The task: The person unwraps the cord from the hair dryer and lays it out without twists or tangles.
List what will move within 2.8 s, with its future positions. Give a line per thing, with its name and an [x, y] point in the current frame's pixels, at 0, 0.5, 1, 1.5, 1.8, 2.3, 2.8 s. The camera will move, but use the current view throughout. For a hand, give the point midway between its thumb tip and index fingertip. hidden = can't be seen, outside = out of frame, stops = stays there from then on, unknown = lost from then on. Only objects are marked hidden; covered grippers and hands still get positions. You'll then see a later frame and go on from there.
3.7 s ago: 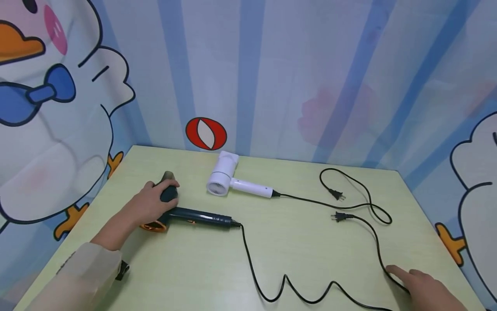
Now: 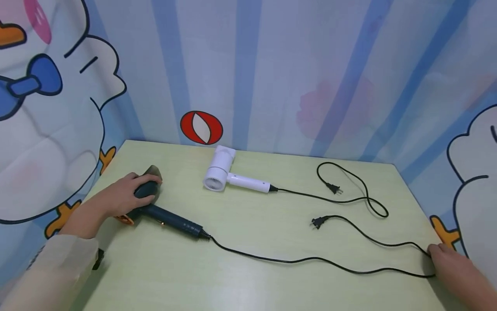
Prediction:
dark green hair dryer: [141, 203] [146, 197] [151, 194] stops
black power cord of the dark green hair dryer: [359, 272] [351, 281] [341, 292] [337, 294] stops
left hand: [166, 187] [170, 184] [174, 182] [174, 182] [174, 180] [181, 169] [215, 156]
right hand: [419, 250] [390, 236] [370, 232] [366, 234] [368, 229] [368, 210] [362, 201]

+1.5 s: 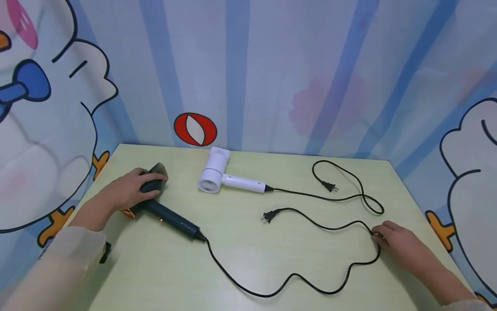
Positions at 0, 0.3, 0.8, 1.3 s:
left hand: [169, 184] [169, 182] [175, 172] [210, 157]
right hand: [362, 231] [364, 226] [364, 207] [357, 198]

